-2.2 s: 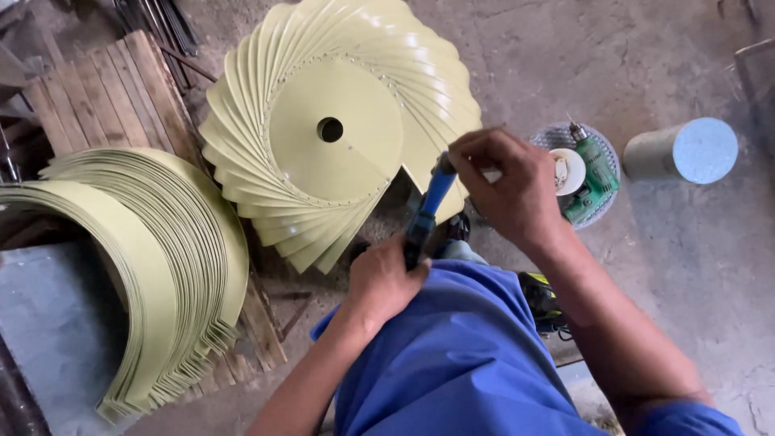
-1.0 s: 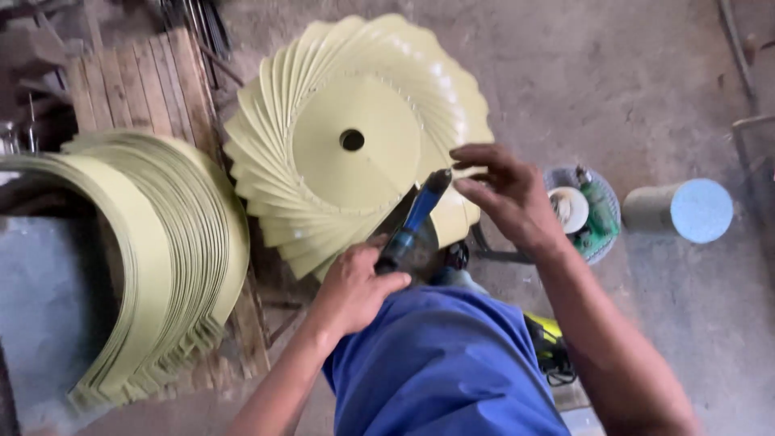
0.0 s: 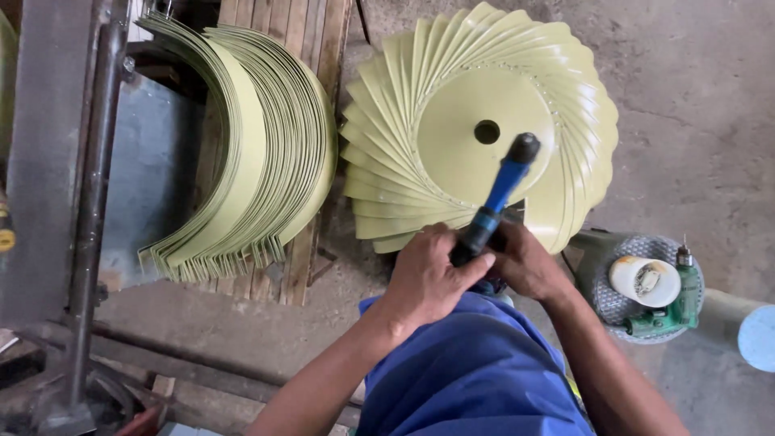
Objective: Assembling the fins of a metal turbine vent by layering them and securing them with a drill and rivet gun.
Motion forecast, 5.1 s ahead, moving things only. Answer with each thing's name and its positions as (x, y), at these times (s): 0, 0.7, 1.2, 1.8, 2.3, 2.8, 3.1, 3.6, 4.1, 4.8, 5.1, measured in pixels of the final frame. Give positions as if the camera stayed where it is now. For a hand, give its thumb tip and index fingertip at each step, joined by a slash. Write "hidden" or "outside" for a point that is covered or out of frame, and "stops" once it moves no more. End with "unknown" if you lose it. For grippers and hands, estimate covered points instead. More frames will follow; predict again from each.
blue hand rivet gun: (498, 197) (298, 169) (302, 184) (272, 154) (298, 174) stops
curved pale yellow metal fin: hidden hidden hidden (237, 99) (237, 99) (264, 91) (315, 110) (739, 168) (650, 209) (580, 173) (573, 168)
left hand: (493, 262)/(468, 252) (297, 176)/(293, 180) (341, 206)/(329, 200) (291, 191)/(271, 183) (275, 175)/(238, 166) (259, 183)/(254, 181) (283, 171)/(279, 173) (534, 264)/(535, 260) (492, 256)/(490, 253) (488, 178)/(496, 184) (488, 176)/(491, 186)
right hand: (479, 253)/(472, 242) (586, 360)/(585, 367) (607, 341)/(604, 344) (585, 328)/(581, 334) (528, 301)/(527, 306) (543, 288)/(544, 291) (528, 261)/(527, 263) outside/(741, 175) (659, 213)/(648, 219) (558, 206)/(591, 188) (548, 199)/(573, 176)

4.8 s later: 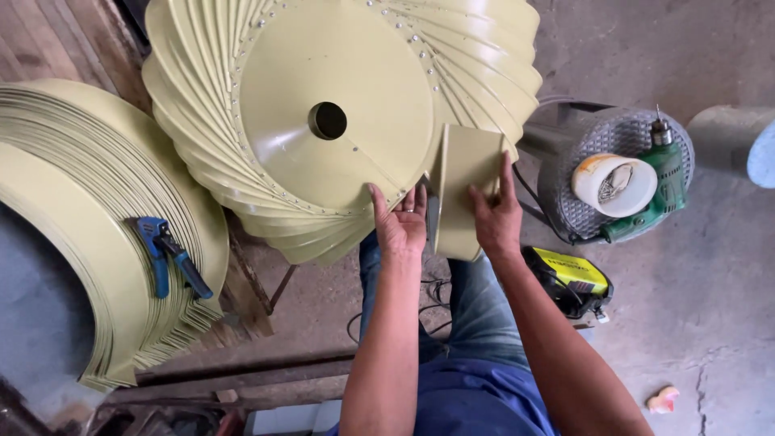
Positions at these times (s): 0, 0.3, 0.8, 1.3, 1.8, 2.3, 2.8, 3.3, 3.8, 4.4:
curved pale yellow metal fin: (466, 191) (457, 182) (448, 184) (447, 171) (443, 167) (435, 177) (439, 177) (439, 174) (442, 175) (437, 181)
right hand: (472, 191)/(510, 151) (458, 185)/(483, 139) (441, 173)/(466, 127) (440, 163)/(461, 115) (437, 162)/(456, 117) stops

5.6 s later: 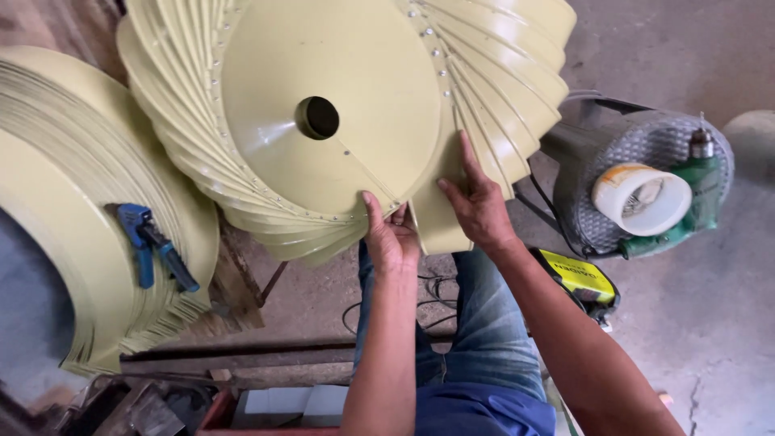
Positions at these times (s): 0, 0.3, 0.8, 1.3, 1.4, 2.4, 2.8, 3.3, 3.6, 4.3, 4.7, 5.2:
right hand: (441, 185)/(465, 132) (442, 184)/(466, 128) (438, 184)/(461, 128) (439, 181)/(460, 127) (439, 182)/(461, 127) (439, 182)/(461, 125) (438, 187)/(463, 128) (469, 228)/(499, 196) (461, 212)/(486, 188) (480, 202)/(513, 179) (473, 196)/(498, 171) (472, 196)/(497, 162)

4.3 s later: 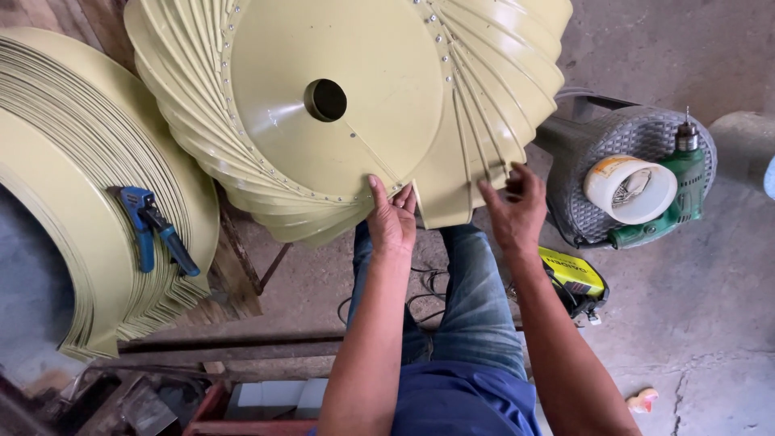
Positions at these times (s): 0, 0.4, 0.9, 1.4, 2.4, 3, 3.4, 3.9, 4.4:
curved pale yellow metal fin: (442, 182) (440, 182) (439, 183) (441, 184) (424, 189) stops
green electric drill: (687, 184) (687, 184) (687, 184) (687, 184) (687, 184) (687, 184) (743, 268) (538, 250) (443, 126)
left hand: (371, 182)/(381, 171) (370, 183)/(376, 174) (370, 181)/(377, 175) (371, 183)/(378, 175) (381, 203)/(399, 202) (437, 276)/(425, 283) (694, 279)/(652, 239) (509, 228)/(510, 217) (418, 130)/(406, 18)
right hand: (482, 185)/(515, 163) (475, 180)/(500, 156) (474, 180)/(500, 146) (470, 183)/(482, 149) (654, 244)/(673, 245) (640, 223)/(642, 224) (671, 309)/(684, 297) (543, 298)/(570, 241) (462, 196)/(511, 158)

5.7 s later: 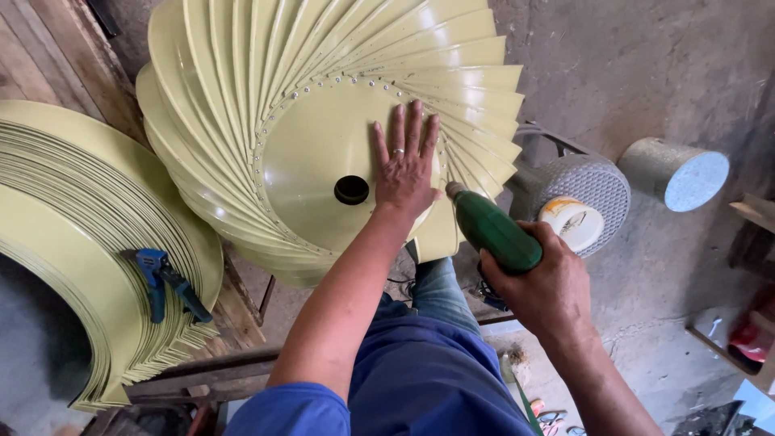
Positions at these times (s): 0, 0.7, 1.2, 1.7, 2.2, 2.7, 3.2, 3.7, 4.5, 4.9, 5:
green electric drill: (494, 230) (487, 228) (488, 221) (485, 219) (487, 219) (485, 223) (485, 223) (477, 221) (498, 259) (647, 323) (655, 317)
right hand: (486, 256)/(520, 228) (473, 259)/(509, 228) (471, 251)/(505, 219) (470, 253)/(502, 220) (471, 255)/(501, 219) (469, 260)/(500, 224) (468, 257)/(500, 221) (459, 249)/(490, 215) (484, 270)/(516, 238) (650, 321)/(646, 313) (662, 316)/(649, 306)

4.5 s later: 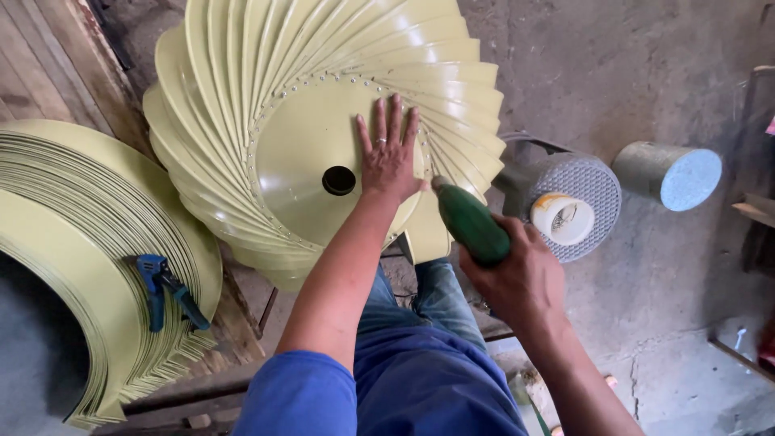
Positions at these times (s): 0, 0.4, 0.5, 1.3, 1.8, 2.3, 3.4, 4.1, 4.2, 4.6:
blue hand rivet gun: (165, 288) (165, 288) (165, 288) (165, 288) (165, 288) (161, 277) (425, 268) (467, 238) (466, 236) (470, 228)
green electric drill: (471, 223) (648, 308) (658, 305) (631, 239) (621, 238) stops
left hand: (425, 185)/(414, 103) (436, 194)/(419, 108) (440, 193)/(419, 112) (424, 171)/(400, 126) (396, 156)/(387, 158) (182, 304)/(143, 304) (402, 302)/(381, 300) (450, 256)/(442, 258) (450, 253)/(443, 258) (458, 246)/(467, 263)
right hand: (469, 249)/(499, 217) (654, 310)/(650, 305) (668, 307)/(654, 299) (632, 234)/(607, 230) (624, 250)/(626, 257) unknown

